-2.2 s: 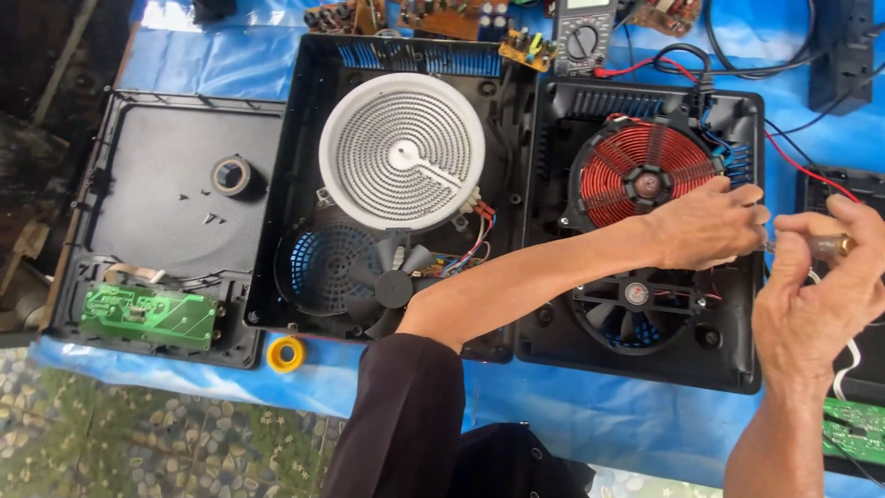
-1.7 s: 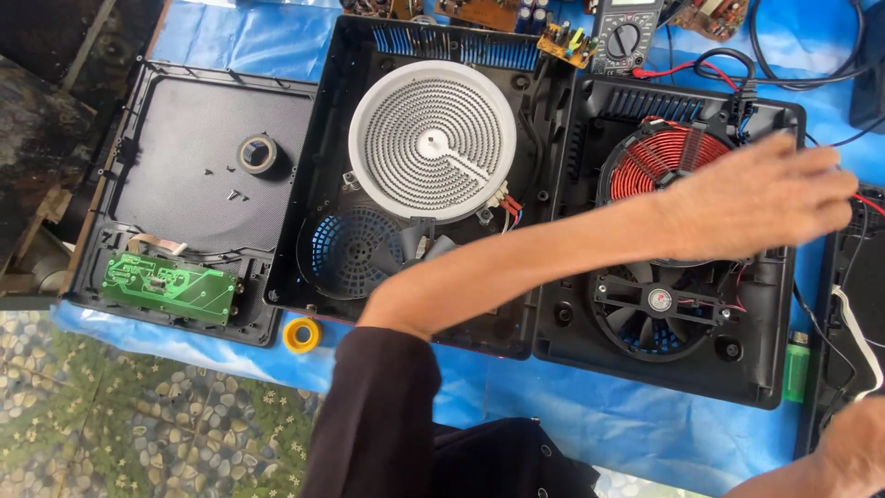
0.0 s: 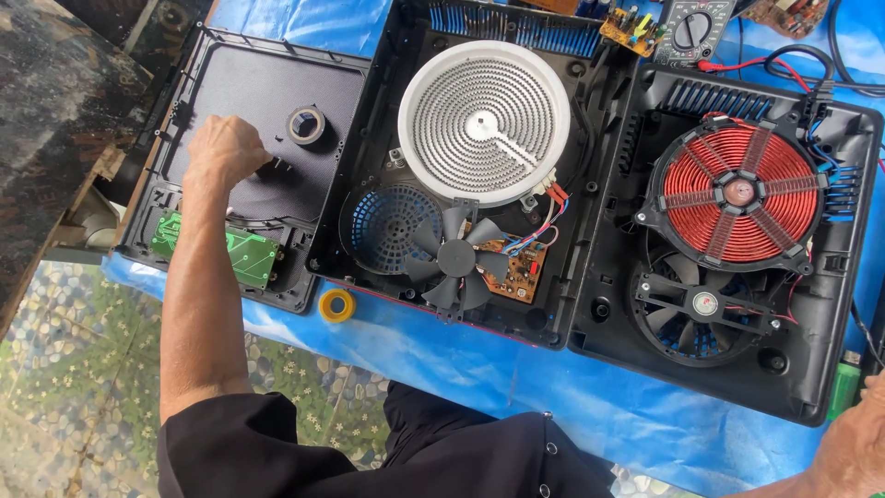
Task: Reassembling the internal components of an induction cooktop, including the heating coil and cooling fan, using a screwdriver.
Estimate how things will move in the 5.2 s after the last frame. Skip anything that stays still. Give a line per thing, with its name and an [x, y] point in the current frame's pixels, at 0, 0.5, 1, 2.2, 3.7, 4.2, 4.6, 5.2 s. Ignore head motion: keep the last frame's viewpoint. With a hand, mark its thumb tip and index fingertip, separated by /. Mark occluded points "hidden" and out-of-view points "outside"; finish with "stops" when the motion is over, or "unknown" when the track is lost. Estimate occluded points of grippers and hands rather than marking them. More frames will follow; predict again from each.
clear screwdriver with brass cap: hidden hidden hidden [749, 245] [698, 212] [709, 182] [723, 183] [717, 179]
left hand: [270, 157]/[257, 164] [281, 158]/[261, 158] [273, 144]/[255, 141] [644, 194]/[650, 201] [621, 208]/[606, 216] [658, 211]/[637, 213] [654, 207]/[638, 206] [646, 197]/[643, 206]

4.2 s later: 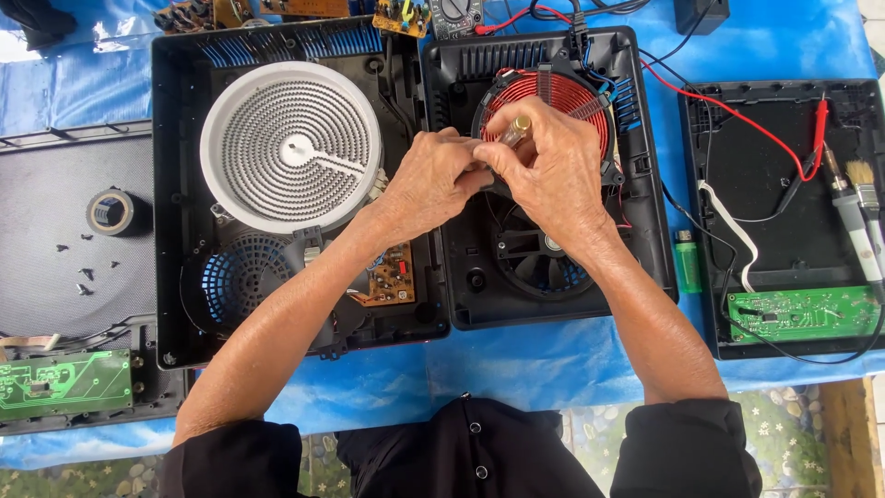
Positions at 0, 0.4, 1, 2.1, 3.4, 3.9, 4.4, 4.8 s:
right hand: [478, 143]/[492, 129] [483, 144]/[515, 118] [484, 138]/[489, 132] [486, 138]/[516, 136] [501, 120]/[487, 98] [477, 131]/[494, 124] [485, 133]/[510, 94] [491, 134]/[518, 126]

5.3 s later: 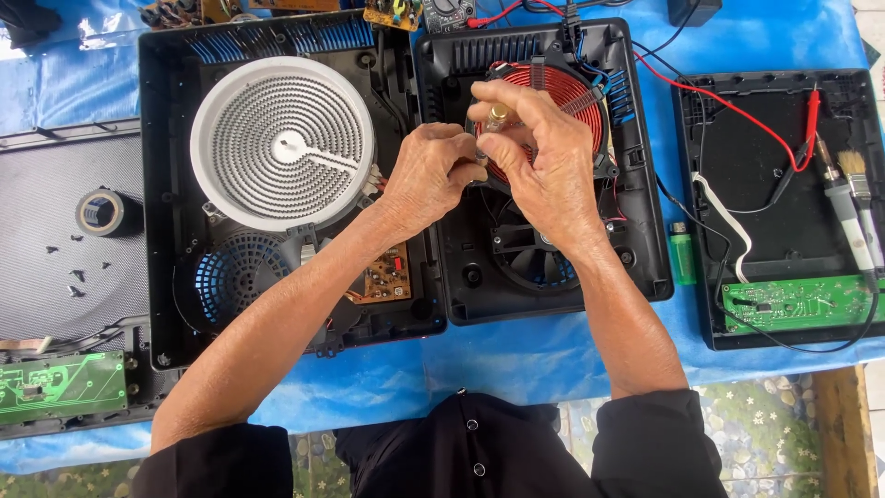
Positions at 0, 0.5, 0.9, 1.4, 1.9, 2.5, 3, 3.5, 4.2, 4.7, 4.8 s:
clear screwdriver with brass cap: [492, 125] [498, 129] [492, 131] [493, 132] [488, 147] [501, 149] [482, 144] [479, 145] [491, 148] [493, 155] [489, 159]
left hand: [477, 158]/[471, 169] [474, 179]/[460, 173] [460, 179]/[453, 180] [482, 191]/[467, 179] [484, 180]/[475, 167] [481, 180]/[476, 167] [477, 175]/[470, 175] [482, 178]/[478, 172] [485, 179]/[480, 169] [478, 167]/[483, 165] [477, 168]/[483, 167]
right hand: [482, 132]/[480, 88] [473, 128]/[486, 117] [491, 140]/[483, 100] [484, 130]/[481, 112] [471, 122]/[482, 101] [479, 116]/[501, 67] [504, 136]/[487, 100] [506, 135]/[489, 98] [499, 119]/[505, 85] [509, 141]/[497, 100] [509, 146]/[491, 109]

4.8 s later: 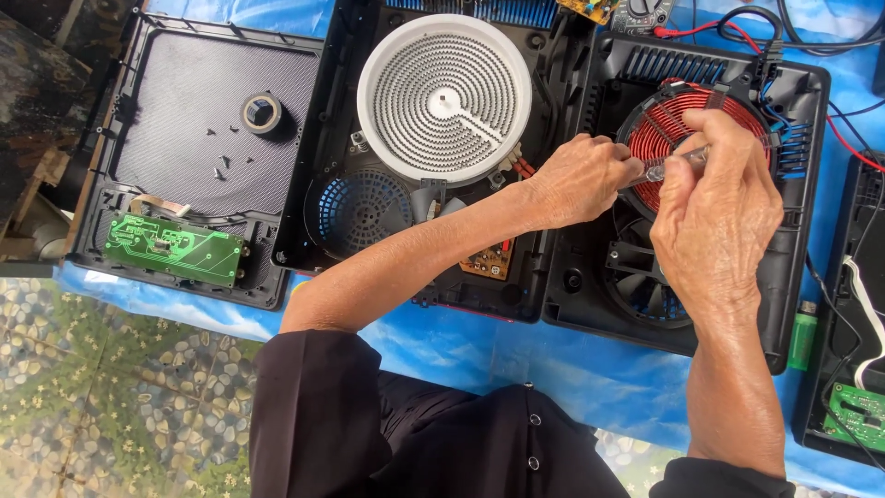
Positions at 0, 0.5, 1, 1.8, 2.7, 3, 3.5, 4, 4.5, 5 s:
clear screwdriver with brass cap: [664, 169] [765, 220] [799, 251] [775, 255] [789, 251] [783, 261] [873, 312] [767, 286] [711, 268] [704, 263]
left hand: [613, 176]/[620, 177] [579, 138]/[570, 131] [202, 135]/[217, 136] [192, 156]/[191, 169] [206, 136]/[185, 139] [226, 89]/[257, 93] [657, 230]/[664, 217] [651, 260]/[662, 254] [621, 257]/[618, 260] [620, 252]/[614, 260]
right hand: [690, 161]/[692, 119] [771, 223]/[816, 198] [811, 263]/[812, 236] [786, 250]/[811, 235] [812, 248]/[827, 235] [796, 252]/[791, 247] [876, 313]/outside [759, 277]/[778, 267] [685, 257]/[709, 243] [678, 251]/[701, 236]

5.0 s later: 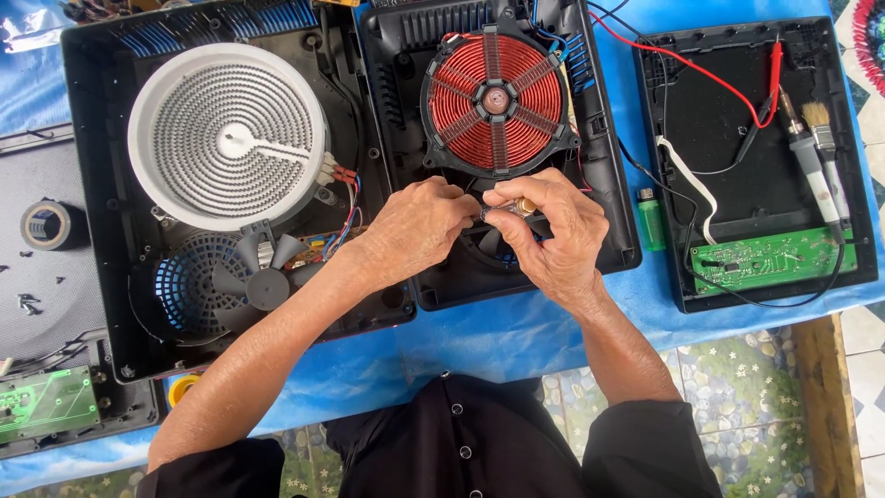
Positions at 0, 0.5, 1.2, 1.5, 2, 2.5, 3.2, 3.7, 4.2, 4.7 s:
clear screwdriver with brass cap: [509, 208] [500, 199] [492, 192] [485, 199] [492, 199] [490, 204] [494, 202] [480, 201] [478, 198] [479, 206]
left hand: [467, 216]/[466, 225] [462, 215]/[462, 226] [461, 214]/[457, 227] [465, 216]/[459, 224] [465, 216]/[457, 223] [467, 217]/[467, 221] [467, 216]/[465, 217] [474, 214]/[461, 215] [472, 211]/[460, 215] [484, 216]/[465, 207]
right hand: [484, 206]/[495, 184] [473, 199]/[485, 176] [465, 193]/[477, 168] [462, 205]/[464, 178] [471, 198]/[474, 163] [471, 206]/[498, 182] [472, 204]/[510, 177] [469, 203]/[476, 181] [470, 203]/[478, 158] [463, 210]/[492, 184]

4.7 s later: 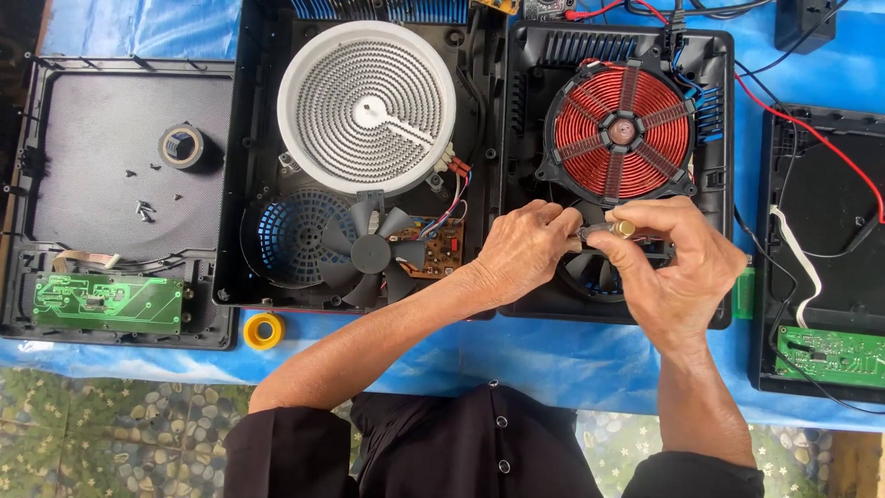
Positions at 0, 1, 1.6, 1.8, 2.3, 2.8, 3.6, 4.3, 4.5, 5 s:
left hand: [577, 241]/[565, 228] [572, 240]/[566, 229] [578, 244]/[563, 231] [576, 237]/[562, 231] [558, 236]/[561, 231] [569, 239]/[561, 231] [558, 235]/[560, 232] [560, 237]/[561, 234] [564, 236]/[560, 238] [572, 246]/[562, 233]
right hand: [588, 231]/[623, 214] [604, 230]/[606, 210] [590, 223]/[639, 211] [598, 223]/[617, 206] [577, 230]/[627, 216] [590, 237]/[585, 210] [581, 232]/[630, 214] [592, 227]/[630, 202] [617, 223]/[626, 202] [604, 213]/[617, 189]

